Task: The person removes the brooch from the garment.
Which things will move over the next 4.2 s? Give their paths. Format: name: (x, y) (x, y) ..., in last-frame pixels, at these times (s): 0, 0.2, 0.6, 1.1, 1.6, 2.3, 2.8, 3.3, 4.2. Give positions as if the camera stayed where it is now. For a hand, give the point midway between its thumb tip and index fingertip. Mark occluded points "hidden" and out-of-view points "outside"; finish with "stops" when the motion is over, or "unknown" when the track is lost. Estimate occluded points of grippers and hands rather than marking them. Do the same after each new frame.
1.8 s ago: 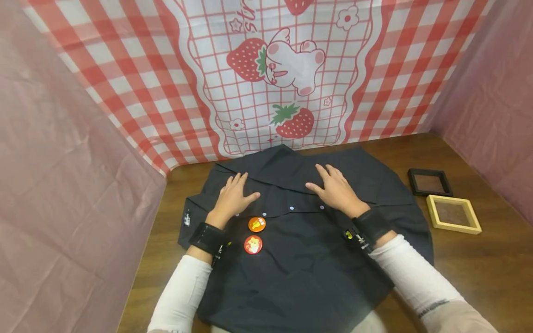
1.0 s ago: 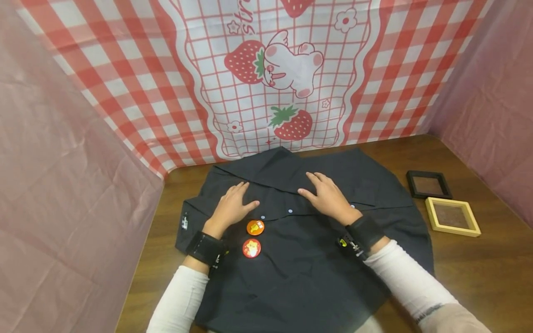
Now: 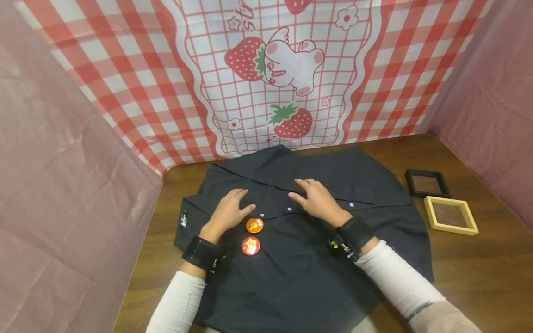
left hand: (256, 198) (257, 199) (257, 201) (257, 202) (256, 206) (256, 208) (257, 210) (257, 211) (257, 216)
right hand: (297, 187) (296, 189) (294, 190) (288, 194) (285, 198) (279, 203) (275, 206) (273, 209) (269, 216)

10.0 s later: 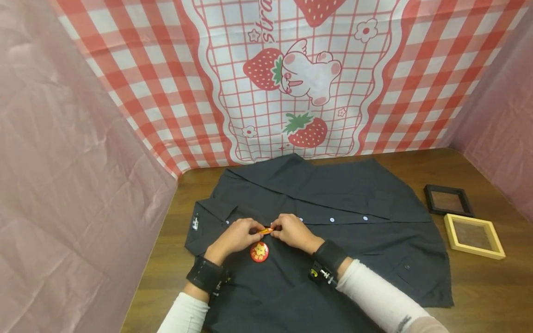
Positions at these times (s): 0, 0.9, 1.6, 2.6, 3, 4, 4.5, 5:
left hand: (269, 232) (266, 229) (266, 225) (267, 222) stops

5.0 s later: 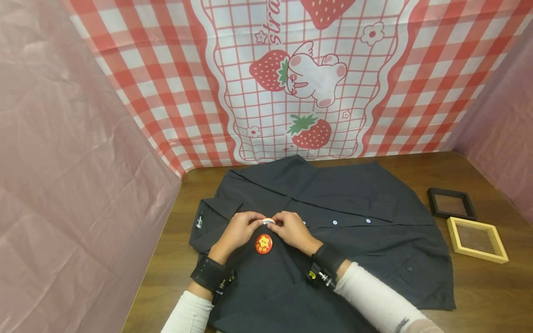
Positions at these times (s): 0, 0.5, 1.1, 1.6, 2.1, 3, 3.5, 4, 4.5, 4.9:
right hand: (274, 224) (274, 224) (273, 226) (274, 225) (276, 224) (277, 222) (277, 220) (278, 218) (280, 215) (281, 213)

